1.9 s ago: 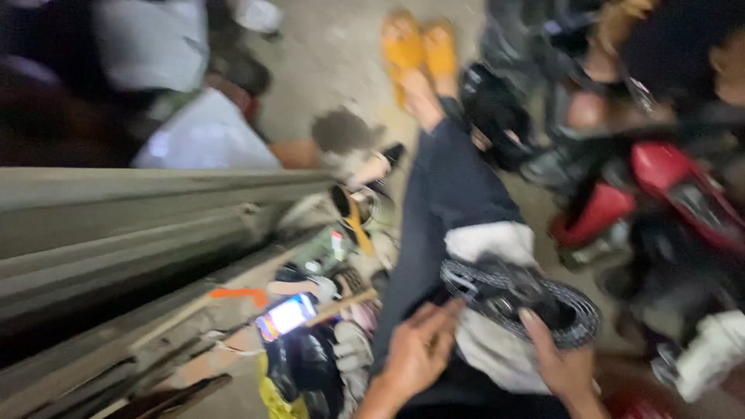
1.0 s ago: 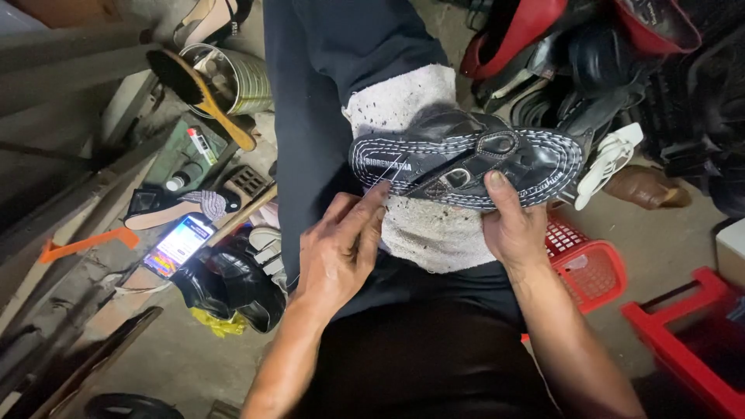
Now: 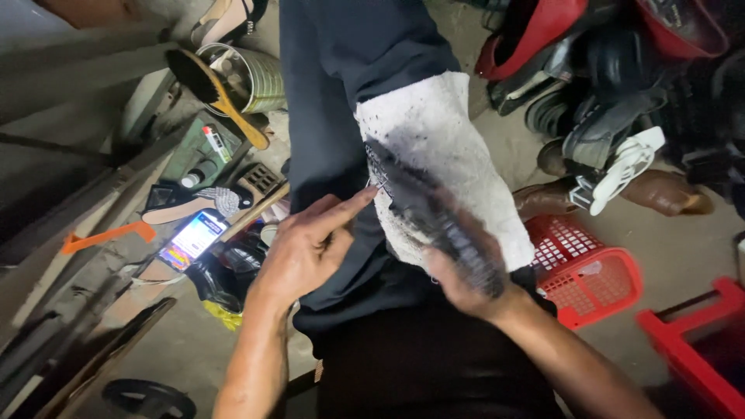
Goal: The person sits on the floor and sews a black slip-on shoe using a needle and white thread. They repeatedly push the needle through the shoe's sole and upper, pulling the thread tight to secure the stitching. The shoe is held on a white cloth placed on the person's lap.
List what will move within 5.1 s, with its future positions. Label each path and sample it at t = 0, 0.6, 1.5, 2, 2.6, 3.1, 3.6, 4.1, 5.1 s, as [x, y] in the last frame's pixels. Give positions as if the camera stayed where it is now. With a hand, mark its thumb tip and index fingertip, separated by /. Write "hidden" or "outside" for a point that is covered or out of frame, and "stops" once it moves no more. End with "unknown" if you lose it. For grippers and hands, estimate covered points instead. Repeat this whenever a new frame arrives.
black sandal with white stitching: [433, 216] [384, 239] [373, 238] [374, 212] [378, 225] [379, 218] [437, 190] [438, 186] [427, 195]
sewing awl needle: [377, 189] hidden hidden [380, 179] [281, 223] [304, 198] [340, 212] [362, 164] [366, 211]
white thread: [401, 169] [401, 169] [406, 248] [382, 180] [319, 207] [329, 204] [365, 184] [374, 164] [377, 191]
left hand: [345, 227]/[372, 198] [341, 199]/[330, 217] [350, 208]/[340, 227] [345, 188]/[346, 206] [308, 232]/[279, 241] [318, 208]/[325, 224] [344, 224]/[340, 226] [361, 173]/[362, 154] [373, 217]/[362, 240]
right hand: [426, 243]/[434, 200] [410, 268]/[398, 215] [422, 249]/[406, 246] [399, 195]/[379, 164] [400, 207]/[385, 161] [434, 359]/[448, 345] [469, 234]/[468, 184] [470, 220]/[463, 214] [452, 231]/[461, 240]

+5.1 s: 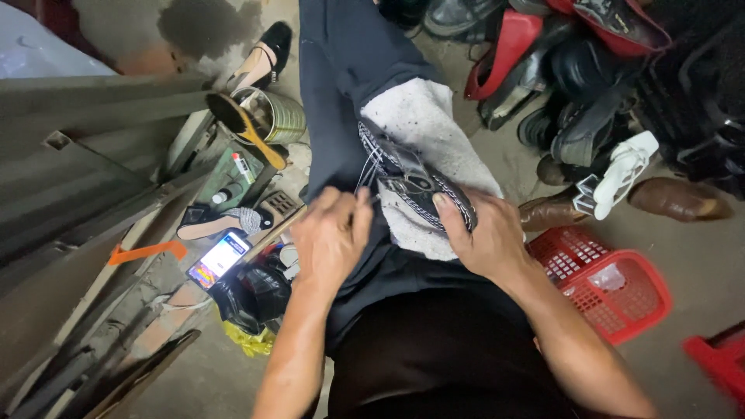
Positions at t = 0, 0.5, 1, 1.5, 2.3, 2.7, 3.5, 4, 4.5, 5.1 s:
black sandal with white stitching: [416, 178] [421, 180] [422, 179] [403, 183] [370, 209] [367, 210] [404, 187] [425, 166] stops
sewing awl needle: [362, 191] [352, 185] [362, 179] [292, 254] [281, 267] [334, 194] [369, 176] [357, 177] [378, 175] [382, 161]
white thread: [369, 170] [367, 165] [369, 161] [338, 195] [395, 168] [333, 161] [323, 150] [341, 137] stops
left hand: [368, 195]/[361, 218] [362, 181]/[364, 174] [370, 185]/[355, 181] [305, 259]/[295, 272] [286, 271]/[279, 256] [338, 200]/[330, 170] [369, 188]/[379, 186] [349, 196]/[344, 161] [362, 204]/[375, 180] [372, 191]/[381, 167]
right hand: [435, 201]/[448, 216] [436, 208]/[458, 226] [442, 207]/[466, 219] [411, 214]/[430, 210] [520, 158]/[532, 136] [372, 186]/[380, 181] [412, 237]/[437, 199] [449, 199]/[456, 208] [455, 180]/[450, 183] [454, 180]/[455, 185]

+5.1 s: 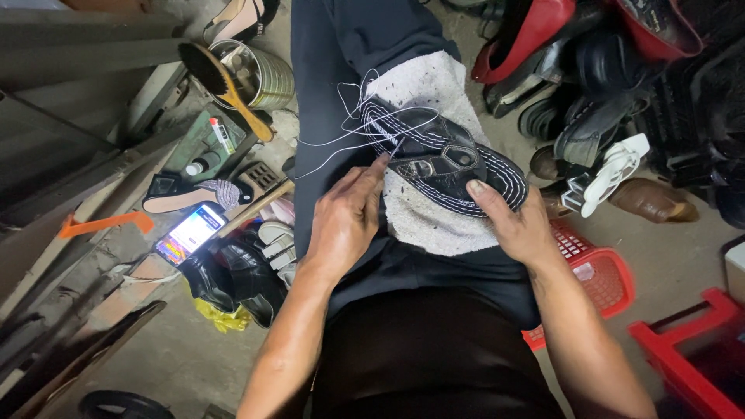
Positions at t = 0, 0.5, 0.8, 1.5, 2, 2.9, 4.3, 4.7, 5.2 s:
black sandal with white stitching: [443, 158] [445, 159] [439, 159] [385, 187] [367, 198] [376, 197] [378, 218] [431, 186] [428, 188]
sewing awl needle: [392, 152] [394, 150] [392, 148] hidden hidden hidden [326, 189] [369, 173] [371, 201]
white thread: [355, 133] [355, 133] [355, 133] [355, 133] [430, 141] [356, 118] [344, 142] [357, 148] [363, 151]
left hand: [379, 186]/[391, 159] [373, 185]/[390, 157] [366, 187]/[390, 161] [344, 175]/[350, 195] [321, 193]/[328, 187] [340, 171]/[337, 195] [336, 191]/[340, 196] [382, 178]/[377, 169] [380, 206]/[382, 220]
right hand: [470, 180]/[467, 184] [470, 179]/[468, 181] [465, 200]/[463, 186] [398, 249]/[394, 172] [522, 143]/[541, 122] [398, 174]/[379, 152] [387, 268]/[385, 212] [458, 198]/[446, 170] [440, 220]/[438, 180]

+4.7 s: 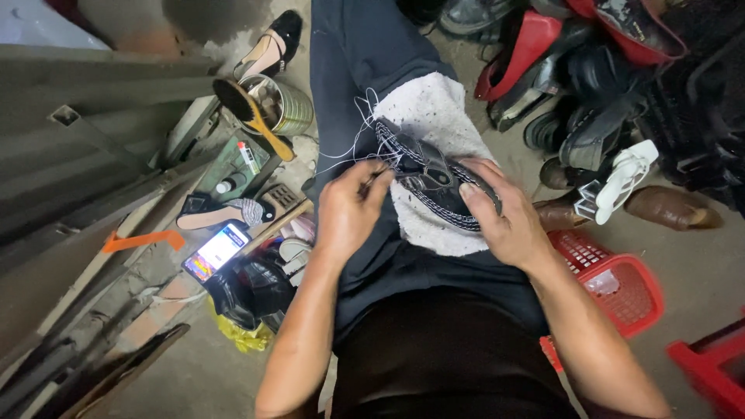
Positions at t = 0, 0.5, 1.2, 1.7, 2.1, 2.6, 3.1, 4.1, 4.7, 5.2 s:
black sandal with white stitching: [435, 177] [432, 178] [424, 184] [439, 179] [446, 174] [435, 168] [406, 203] [406, 195] [424, 187] [433, 180]
sewing awl needle: [380, 172] [382, 198] [394, 216] [403, 178] [379, 199] [358, 204] [339, 208] hidden [391, 174] [391, 173]
white thread: [368, 149] [374, 151] [366, 158] [375, 152] [391, 173] [336, 206] [361, 185] [429, 184] [328, 200] [331, 200]
left hand: [391, 175]/[386, 168] [390, 203]/[392, 215] [403, 215]/[397, 233] [381, 182]/[384, 172] [382, 215]/[380, 215] [267, 330]/[265, 332] [350, 206]/[339, 176] [370, 187]/[389, 180] [389, 180]/[403, 166] [396, 176]/[409, 164]
right hand: [461, 186]/[449, 164] [446, 207]/[442, 172] [440, 207]/[445, 189] [456, 191]/[474, 217] [464, 186]/[481, 215] [455, 192]/[459, 178] [499, 209]/[495, 222] [456, 228]/[435, 206] [454, 256]/[471, 200] [436, 226]/[452, 191]

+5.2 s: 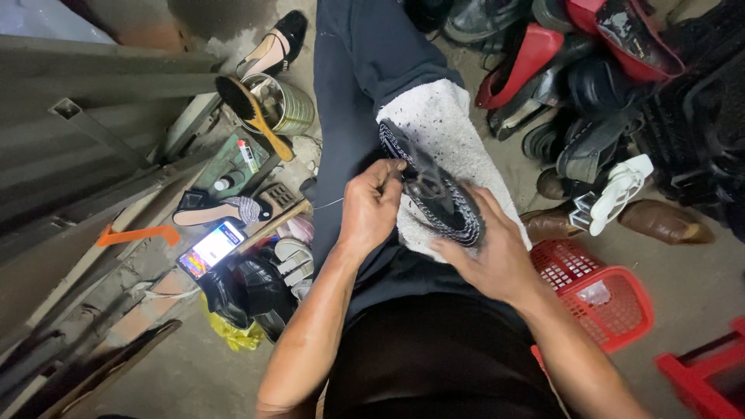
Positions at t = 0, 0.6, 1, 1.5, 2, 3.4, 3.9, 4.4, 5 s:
black sandal with white stitching: [431, 186] [463, 168] [464, 169] [463, 170] [442, 185] [378, 206] [381, 209] [387, 212] [386, 214]
sewing awl needle: [389, 178] [420, 164] [423, 159] [424, 160] [409, 166] hidden hidden [342, 197] [347, 204]
white thread: [328, 204] [377, 164] [377, 164] [377, 164] [377, 164] [420, 168] [413, 186] [397, 180] [408, 198]
left hand: [394, 181]/[407, 169] [404, 201]/[417, 180] [403, 195]/[417, 172] [404, 195]/[419, 173] [376, 197]/[405, 173] [340, 196]/[351, 203] [353, 192]/[357, 198] [351, 200]/[339, 213] [352, 205]/[346, 225]
right hand: [433, 233]/[449, 198] [487, 185]/[488, 176] [488, 184]/[488, 177] [487, 186]/[489, 181] [454, 228]/[456, 174] [445, 188]/[440, 155] [416, 202]/[402, 195] [412, 190]/[399, 155] [459, 262]/[455, 265]

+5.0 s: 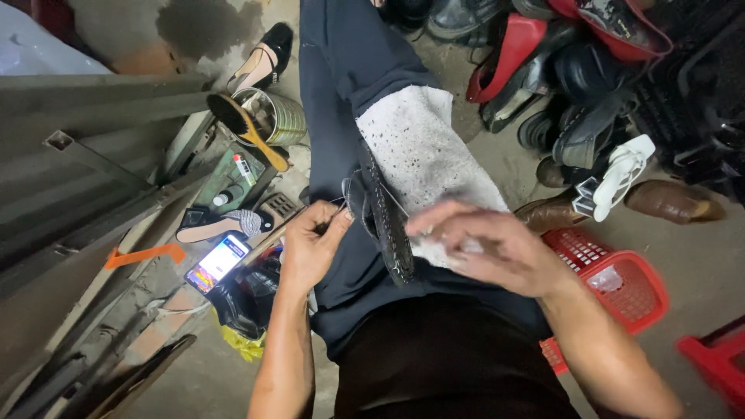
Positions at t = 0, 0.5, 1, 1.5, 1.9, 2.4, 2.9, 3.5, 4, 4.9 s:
black sandal with white stitching: [380, 216] [420, 193] [426, 189] [420, 192] [429, 187] [428, 183] [430, 178] [415, 191] [400, 207] [404, 201]
sewing awl needle: [340, 209] [340, 204] [370, 171] [394, 215] [381, 188] hidden hidden [368, 191] [378, 217] hidden
white thread: [393, 200] [362, 187] [381, 169] [353, 190] [387, 178] [384, 187] [350, 205] [383, 177] [436, 231] [425, 195]
left hand: [345, 210]/[341, 230] [345, 207]/[345, 215] [376, 176]/[374, 157] [403, 220]/[394, 230] [381, 187]/[371, 197] [370, 245]/[358, 257] [281, 348]/[278, 342] [373, 203]/[357, 167] [376, 220]/[380, 226] [368, 224]/[372, 232]
right hand: [447, 260]/[445, 264] [440, 215]/[433, 177] [448, 203]/[439, 180] [443, 218]/[439, 200] [452, 194]/[460, 207] [450, 194]/[454, 204] [460, 188]/[460, 187] [429, 216]/[439, 213] [429, 277]/[445, 233] [427, 281]/[450, 196]

